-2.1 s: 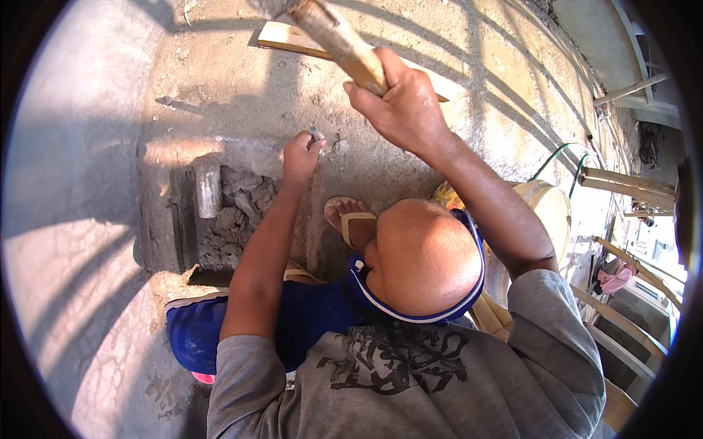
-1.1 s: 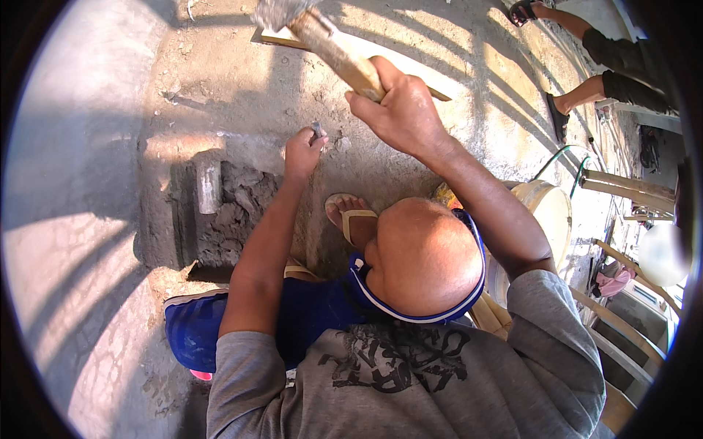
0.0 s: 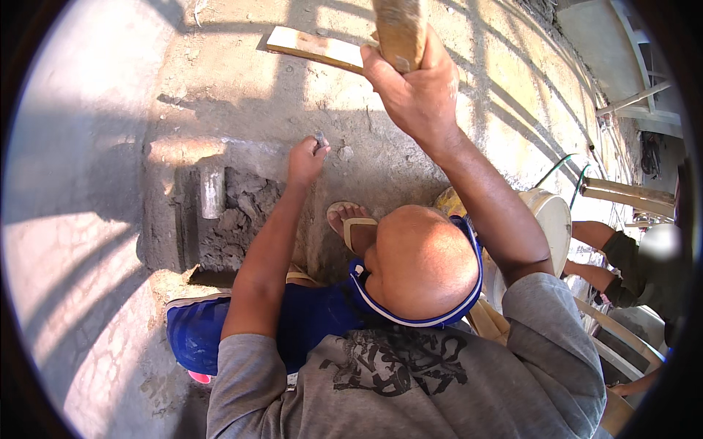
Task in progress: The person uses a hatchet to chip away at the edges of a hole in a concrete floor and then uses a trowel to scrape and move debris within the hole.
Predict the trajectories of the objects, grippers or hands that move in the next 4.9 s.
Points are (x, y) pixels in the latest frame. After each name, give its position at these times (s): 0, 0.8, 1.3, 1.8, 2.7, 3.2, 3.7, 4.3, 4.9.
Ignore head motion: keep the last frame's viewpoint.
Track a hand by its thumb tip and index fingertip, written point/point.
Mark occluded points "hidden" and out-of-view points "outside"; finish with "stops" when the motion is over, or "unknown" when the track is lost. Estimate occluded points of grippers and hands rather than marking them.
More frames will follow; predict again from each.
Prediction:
hatchet with wooden handle: (399, 20) (327, 108) (334, 103) (336, 98) (351, 126) (343, 112) (352, 121) (357, 77) (427, 8)
thin metal chisel: (320, 142) (322, 138) (323, 137) (322, 136) (330, 139) (320, 140) (338, 143) (328, 140) (330, 142)
right hand: (367, 55)/(385, 41) (367, 144)/(367, 128) (366, 142)/(373, 129) (369, 142)/(374, 130) (386, 161)/(386, 146) (375, 150)/(375, 134) (386, 158)/(388, 143) (382, 130)/(389, 116) (398, 71)/(410, 62)

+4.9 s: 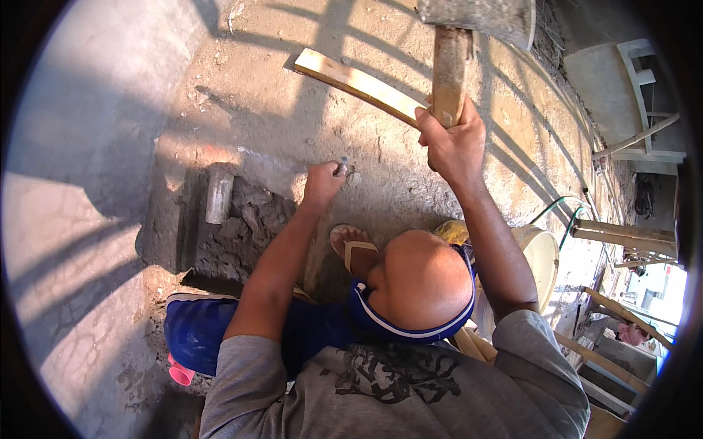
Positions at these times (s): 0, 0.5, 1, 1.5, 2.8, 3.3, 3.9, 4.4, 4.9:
hatchet with wooden handle: (453, 57) (455, 49) (469, 35) (449, 50) (386, 138) (382, 188) (389, 187) (399, 186) (396, 187)
thin metal chisel: (342, 167) (338, 167) (341, 166) (341, 167) (314, 164) (288, 171) (302, 186) (317, 179) (256, 162)
left hand: (344, 170)/(337, 170) (343, 171)/(335, 171) (343, 171)/(338, 170) (345, 167)/(338, 169) (325, 163)/(322, 161) (293, 165)/(290, 163) (300, 173)/(300, 179) (326, 185)/(316, 186) (266, 154)/(262, 154)
right hand: (421, 110)/(431, 104) (425, 105)/(433, 97) (424, 89)/(437, 82) (423, 109)/(430, 102) (397, 175)/(403, 172) (396, 219)/(402, 206) (399, 221)/(406, 207) (413, 214)/(418, 199) (401, 213)/(407, 211)

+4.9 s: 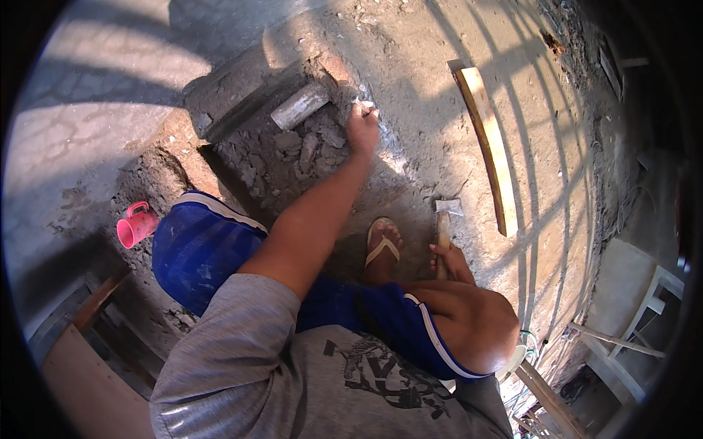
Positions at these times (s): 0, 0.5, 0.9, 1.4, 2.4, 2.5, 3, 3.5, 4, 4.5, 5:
hatchet with wooden handle: (444, 224) (468, 175) (397, 111) (392, 94) (410, 77) (460, 62) (422, 122) (450, 162) (445, 141) (416, 155) (426, 195)
thin metal chisel: (361, 109) (372, 115) (373, 116) (382, 119) (383, 126) (379, 125) (354, 120) (386, 149) (397, 149) (397, 157) (407, 171)
left hand: (376, 111)/(371, 107) (383, 114)/(376, 111) (384, 113)/(373, 117) (391, 122)/(380, 125) (391, 127)/(380, 125) (387, 126)/(376, 125) (361, 116)/(358, 115) (398, 149)/(394, 145) (407, 150)/(401, 145) (406, 159)/(400, 154) (410, 173)/(415, 164)
right hand: (432, 247)/(435, 249) (457, 212)/(463, 208) (412, 151)/(421, 143) (404, 132)/(411, 123) (415, 128)/(419, 126) (417, 104)/(418, 101) (429, 162)/(435, 157) (450, 192)/(455, 193) (443, 178)/(448, 182) (435, 187)/(440, 181) (445, 206)/(448, 199)

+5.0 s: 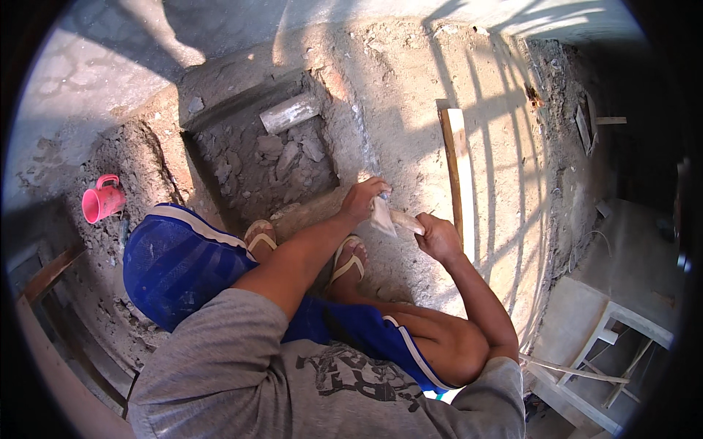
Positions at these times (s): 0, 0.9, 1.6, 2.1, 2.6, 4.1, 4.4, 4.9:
hatchet with wooden handle: (398, 218) (387, 279) (388, 288) (385, 237) (410, 235) (406, 239) stops
thin metal chisel: (381, 194) (374, 201) (383, 202) (372, 217) (369, 237) (160, 140) (121, 243) (137, 241)
small metal trowel: (123, 234) (123, 234) (123, 234) (123, 234) (123, 234) (123, 234) (122, 230) (149, 241)
left hand: (384, 196)/(390, 189) (372, 200)/(382, 192) (379, 203)/(386, 197) (368, 224)/(372, 218) (365, 235)/(373, 232) (173, 151)/(167, 147) (131, 231)/(121, 221) (147, 249)/(143, 227)
right hand: (414, 231)/(418, 225) (407, 245)/(408, 240) (406, 262)/(407, 252) (401, 252)/(402, 245) (400, 257)/(401, 259) (410, 261)/(418, 251) (413, 244)/(415, 228) (220, 211)/(220, 230)

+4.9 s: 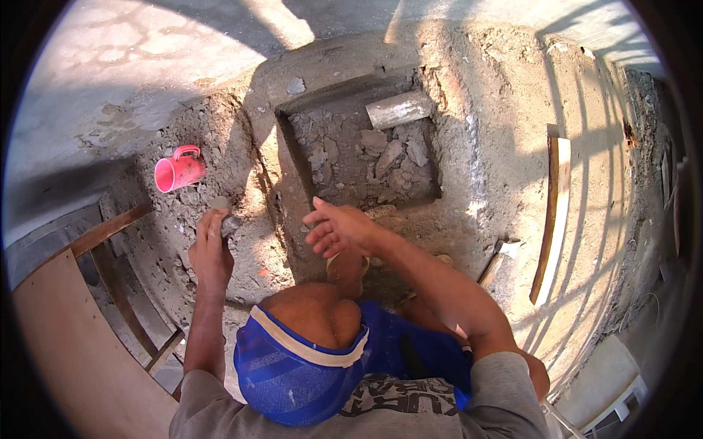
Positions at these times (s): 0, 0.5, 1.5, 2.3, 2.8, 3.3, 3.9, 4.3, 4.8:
thin metal chisel: (214, 222) (290, 187) (257, 154) (258, 156) (261, 153) (257, 154) (261, 149) (260, 151) (256, 158)
small metal trowel: (228, 225) (417, 165) (418, 143) (347, 180) (342, 174) (350, 197) (418, 155) (370, 155) (342, 163)
left hand: (224, 230)/(224, 209) (288, 196)/(296, 179) (257, 157)/(267, 144) (255, 160)/(262, 146) (255, 159)/(263, 145) (254, 161)/(263, 147) (261, 154)/(267, 142) (258, 158)/(267, 142) (259, 162)/(268, 145)
right hand: (314, 208)/(309, 225) (400, 201)/(405, 193) (417, 180)/(425, 164) (361, 210)/(364, 200) (350, 204)/(354, 200) (360, 212)/(361, 212) (395, 187)/(412, 178) (369, 188)/(384, 175) (376, 189)/(378, 173)

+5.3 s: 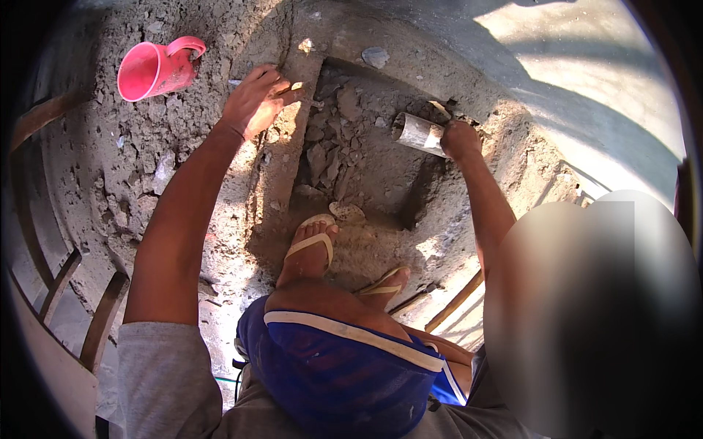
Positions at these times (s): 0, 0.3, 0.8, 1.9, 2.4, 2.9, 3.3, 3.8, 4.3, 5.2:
thin metal chisel: (275, 93) (270, 99) (272, 96) (260, 103) (261, 102) (269, 103) (271, 99) (272, 96) (270, 99) (267, 102)
small metal trowel: (442, 112) (406, 101) (380, 113) (388, 164) (373, 161) (332, 108) (341, 105) (356, 91) (380, 99) (373, 126)
left hand: (281, 98)/(276, 85) (271, 100)/(278, 92) (277, 99)/(286, 90) (269, 109)/(275, 92) (272, 104)/(269, 94) (269, 105)/(280, 92) (269, 105)/(280, 92) (277, 106)/(287, 98) (276, 105)/(287, 98) (267, 106)/(279, 92)
right hand: (442, 132)/(444, 131) (424, 119)/(426, 118) (399, 162)/(406, 158) (363, 185)/(367, 183) (376, 198)/(384, 195) (333, 142)/(343, 130) (343, 148)/(349, 137) (382, 151)/(393, 135) (380, 162)/(392, 152) (344, 144)/(351, 142)

